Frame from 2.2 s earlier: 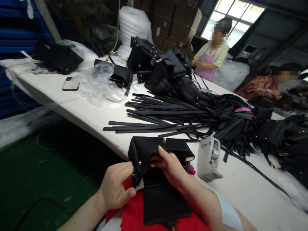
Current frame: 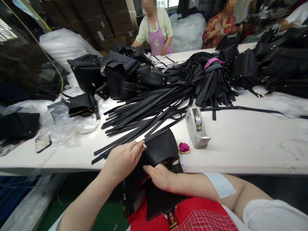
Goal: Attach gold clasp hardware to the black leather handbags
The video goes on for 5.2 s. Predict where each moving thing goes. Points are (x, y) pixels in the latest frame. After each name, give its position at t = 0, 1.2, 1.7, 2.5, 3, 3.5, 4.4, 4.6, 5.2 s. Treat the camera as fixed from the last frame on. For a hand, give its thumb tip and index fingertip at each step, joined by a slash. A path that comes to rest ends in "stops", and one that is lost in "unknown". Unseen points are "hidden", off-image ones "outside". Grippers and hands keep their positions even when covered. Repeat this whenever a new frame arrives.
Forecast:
left hand: (141, 148)/(143, 143) (141, 156)/(143, 156) (138, 152)/(141, 153) (139, 152)/(140, 150) (138, 157)/(143, 156) (140, 148)/(143, 148) (142, 149)/(144, 148) (142, 156)/(142, 158) (142, 153)/(143, 153)
right hand: (144, 166)/(137, 167) (143, 167)/(137, 165) (143, 166)/(137, 165) (140, 169)/(137, 177) (142, 171)/(139, 173) (142, 172)/(141, 181) (145, 179)/(142, 179) (143, 177)/(142, 179) (145, 174)/(145, 180)

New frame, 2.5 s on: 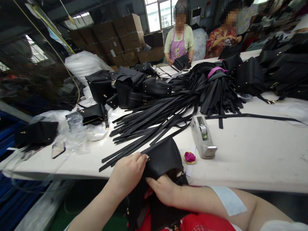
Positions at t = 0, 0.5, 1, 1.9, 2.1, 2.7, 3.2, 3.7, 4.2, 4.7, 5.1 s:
black leather handbag with gold clasp: (155, 168) (156, 169) (156, 171) (157, 173) (157, 171) (161, 171) (160, 170) (157, 170) (157, 172) (157, 164) (156, 157)
scrap of clear protective film: hidden hidden hidden hidden hidden hidden (146, 155) (146, 153) (146, 155) (155, 200) (106, 183)
left hand: (144, 161)/(146, 158) (143, 166)/(148, 165) (145, 157)/(148, 156) (147, 158)/(149, 156) (147, 165)/(147, 166) (147, 162)/(148, 162) (142, 152)/(142, 155) (145, 149)/(145, 152) (149, 155)/(148, 159) (138, 197)/(148, 196) (115, 173)/(110, 185)
right hand: (144, 179)/(142, 187) (147, 181)/(143, 183) (147, 182)/(146, 191) (150, 189)/(147, 190) (148, 188)/(146, 189) (149, 184)/(150, 190) (153, 179)/(152, 188) (152, 182)/(152, 186) (150, 184)/(149, 191) unknown

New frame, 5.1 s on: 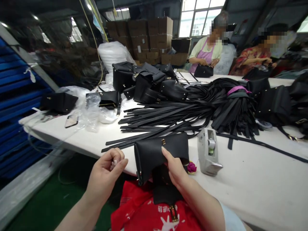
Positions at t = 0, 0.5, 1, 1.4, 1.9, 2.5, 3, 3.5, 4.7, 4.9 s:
black leather handbag with gold clasp: (160, 156) (136, 135) (152, 148) (152, 145) (132, 150) (139, 154) (140, 159) (133, 158) (126, 164) (127, 161)
left hand: (123, 157)/(117, 166) (95, 165)/(98, 173) (91, 171)/(93, 182) (110, 166)/(116, 169) (98, 162)/(104, 169) (110, 158)/(115, 154) (107, 157)/(109, 171) (113, 160)/(116, 167) (109, 162)/(111, 160) (108, 164)/(110, 162)
right hand: (164, 148)/(159, 148) (137, 122)/(141, 116) (149, 132)/(154, 134) (151, 127)/(155, 130) (132, 157)/(138, 155) (138, 175)/(145, 170) (135, 168)/(136, 171) (140, 139)/(141, 138) (135, 145)/(138, 141) (135, 146)/(138, 139)

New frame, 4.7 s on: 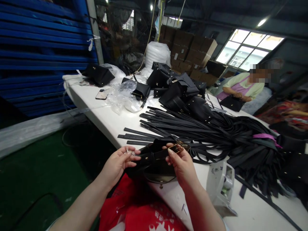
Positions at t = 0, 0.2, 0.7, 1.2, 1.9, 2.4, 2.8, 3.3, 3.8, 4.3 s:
black leather handbag with gold clasp: (153, 164) (155, 161) (157, 163) (169, 160) (171, 162) (175, 160) (173, 161) (177, 161) (178, 160) (175, 160)
left hand: (134, 152)/(134, 150) (133, 153)/(133, 152) (137, 150)/(139, 151) (167, 157)/(168, 154) (172, 160)/(169, 163) (176, 161)/(172, 164) (173, 161)/(170, 164) (174, 161)/(171, 165) (172, 159)/(171, 164) (166, 167)/(170, 170)
right hand: (169, 150)/(168, 145) (169, 151)/(169, 144) (176, 151)/(171, 150) (169, 166)/(166, 165) (172, 170)/(169, 173) (174, 168)/(173, 175) (173, 170)/(171, 173) (173, 170)/(174, 177) (181, 161)/(176, 173) (171, 160)/(174, 173)

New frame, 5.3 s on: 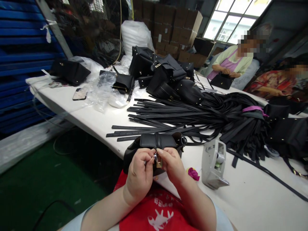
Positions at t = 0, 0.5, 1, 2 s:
black leather handbag with gold clasp: (154, 149) (157, 151) (159, 152) (159, 154)
left hand: (149, 160)/(151, 162) (147, 148)/(146, 150) (156, 156)/(155, 153) (150, 156)/(152, 157)
right hand: (156, 150)/(160, 161) (157, 155)/(152, 159) (156, 160)/(165, 167) (166, 146)/(155, 153)

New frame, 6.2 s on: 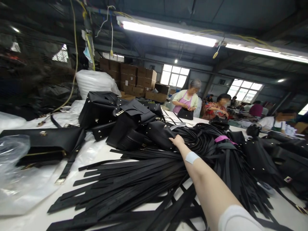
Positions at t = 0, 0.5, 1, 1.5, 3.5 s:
black leather handbag with gold studs: (161, 135) (166, 161) outside outside outside
right hand: (172, 138)/(174, 138) (182, 157)/(184, 160) outside outside outside

